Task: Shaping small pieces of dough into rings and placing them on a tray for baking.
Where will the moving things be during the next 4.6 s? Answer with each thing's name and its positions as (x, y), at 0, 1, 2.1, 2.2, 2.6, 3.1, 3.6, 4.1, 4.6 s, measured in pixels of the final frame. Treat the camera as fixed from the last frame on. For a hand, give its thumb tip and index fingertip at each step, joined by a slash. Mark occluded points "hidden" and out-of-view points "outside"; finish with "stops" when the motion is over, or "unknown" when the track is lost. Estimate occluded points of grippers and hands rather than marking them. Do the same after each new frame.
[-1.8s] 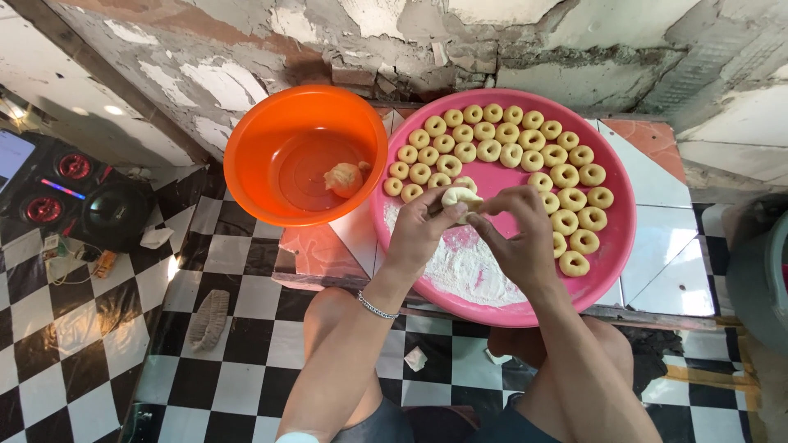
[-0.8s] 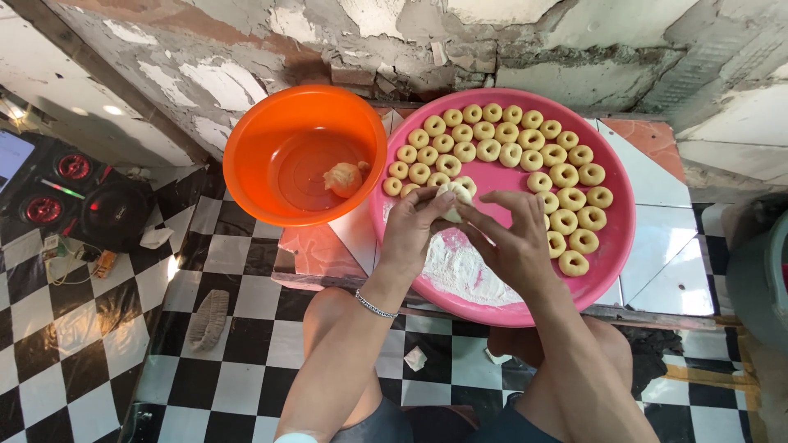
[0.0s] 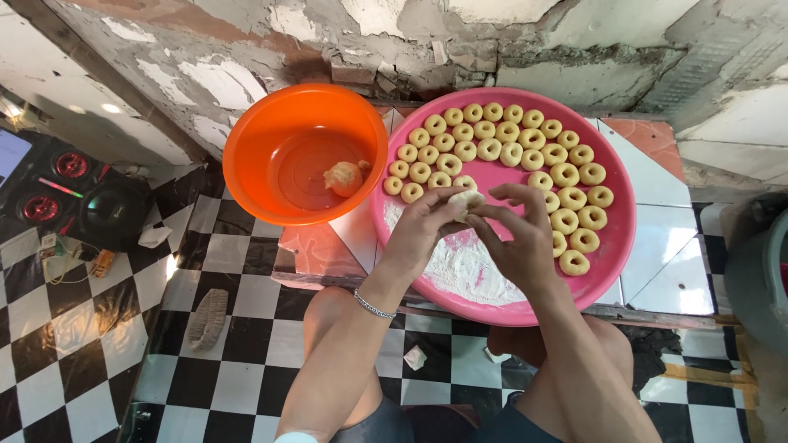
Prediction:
right hand: (470, 216)/(476, 209) (471, 220)/(477, 201) (477, 210)/(490, 200) (477, 212)/(480, 202) (475, 213)/(484, 205) (472, 220)/(477, 214) (471, 224)/(477, 210) (470, 222)/(473, 210) (463, 233)/(473, 221)

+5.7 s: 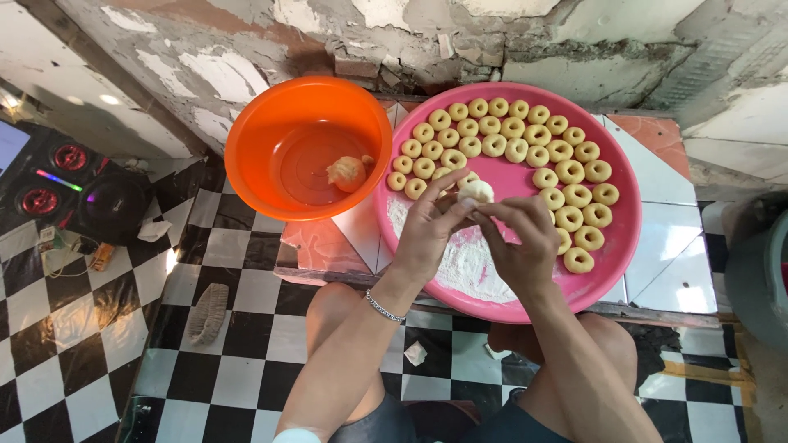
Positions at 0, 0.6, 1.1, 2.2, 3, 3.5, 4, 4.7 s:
left hand: (472, 200)/(466, 167) (470, 204)/(464, 186) (479, 206)/(474, 185) (475, 208)/(470, 184) (467, 203)/(470, 185) (481, 214)/(484, 185) (479, 214)/(482, 184) (487, 219)/(489, 193)
right hand: (480, 210)/(484, 204) (475, 221)/(479, 208) (480, 216)/(489, 203) (483, 211)/(498, 200) (483, 208)/(496, 194) (496, 200)/(506, 191) (488, 204)/(498, 197) (485, 212)/(499, 202)

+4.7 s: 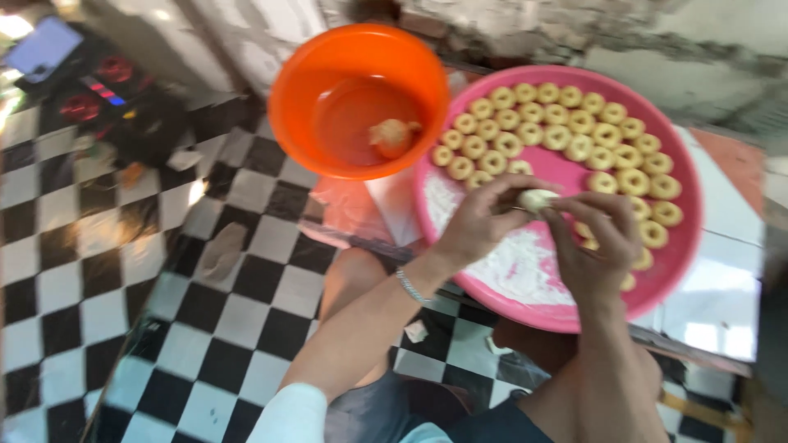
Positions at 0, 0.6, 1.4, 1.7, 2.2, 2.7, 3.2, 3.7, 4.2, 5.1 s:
small pale dough piece: (538, 202) (534, 205) (542, 211) (541, 211) (541, 199) (538, 205) (530, 201) (539, 207) (500, 215) (495, 206)
left hand: (543, 216)/(551, 189) (534, 216)/(552, 188) (529, 219)/(547, 166) (532, 222)/(555, 179) (534, 206)/(545, 175) (535, 194)/(537, 180) (541, 200)/(543, 166) (525, 195)/(542, 156) (504, 168)/(537, 158) (495, 167)/(512, 142)
right hand: (540, 209)/(560, 200) (544, 203)/(553, 199) (531, 211)/(549, 195) (532, 212)/(545, 201) (555, 203)/(563, 199) (557, 206)/(560, 192) (550, 210)/(555, 196) (566, 201)/(558, 195) (499, 238)/(501, 222) (493, 231)/(509, 192)

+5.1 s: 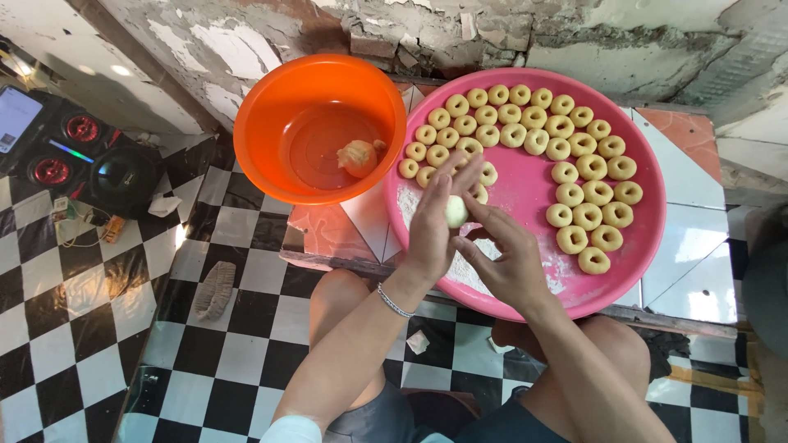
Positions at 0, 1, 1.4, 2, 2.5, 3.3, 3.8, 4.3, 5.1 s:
left hand: (447, 176)/(462, 149) (406, 245)/(397, 189) (402, 190)/(458, 158) (410, 225)/(414, 183) (446, 189)/(511, 163) (433, 186)/(464, 155) (377, 186)/(447, 153) (377, 170)/(453, 145) (415, 178)/(483, 160)
right hand: (457, 236)/(465, 197) (459, 207)/(453, 156) (416, 239)/(389, 207) (415, 234)/(386, 187) (456, 223)/(449, 167) (412, 261)/(380, 222) (436, 227)/(412, 191) (423, 261)/(395, 223) (411, 251)/(382, 212)

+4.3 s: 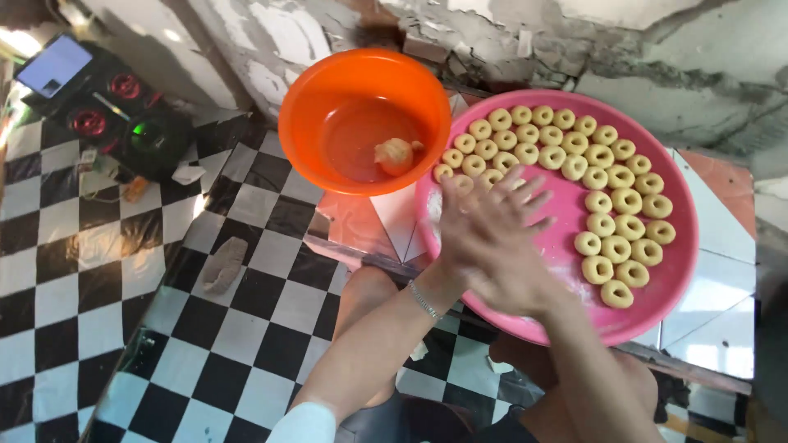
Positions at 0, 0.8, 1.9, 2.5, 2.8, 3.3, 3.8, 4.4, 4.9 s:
left hand: (428, 172)/(506, 158) (461, 185)/(532, 178) (408, 173)/(496, 159) (433, 153)/(505, 162) (437, 181)/(497, 154) (452, 237)/(514, 172) (441, 180)/(518, 167) (427, 173)/(520, 160) (445, 170)/(523, 170)
right hand: (459, 268)/(438, 226) (451, 256)/(427, 213) (446, 252)/(432, 215) (450, 253)/(427, 220) (467, 246)/(445, 210) (466, 245)/(448, 206) (476, 238)/(459, 198) (441, 264)/(433, 203) (476, 233)/(464, 198)

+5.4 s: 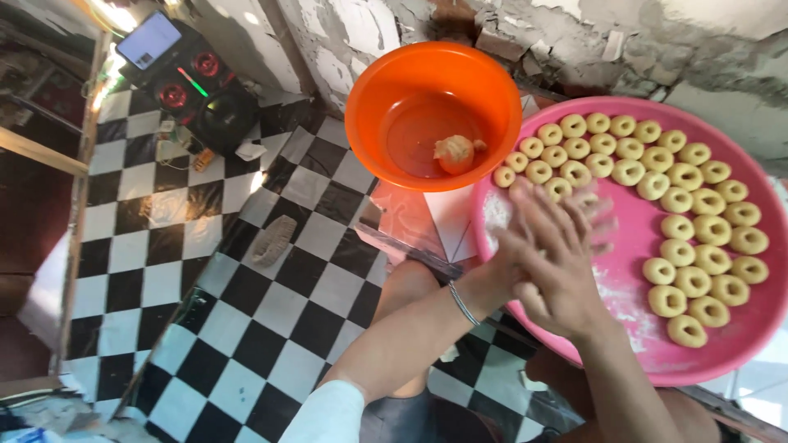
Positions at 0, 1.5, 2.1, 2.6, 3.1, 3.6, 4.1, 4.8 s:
left hand: (503, 175)/(607, 195) (541, 194)/(625, 212) (513, 184)/(593, 193) (501, 174)/(594, 185) (532, 188)/(579, 215) (510, 172)/(597, 184) (504, 183)/(600, 187) (531, 240)/(579, 182)
right hand: (512, 271)/(486, 236) (554, 248)/(545, 204) (519, 250)/(508, 215) (534, 258)/(521, 220) (516, 264)/(513, 222) (532, 262)/(517, 217) (530, 274)/(502, 231) (521, 277)/(490, 237)

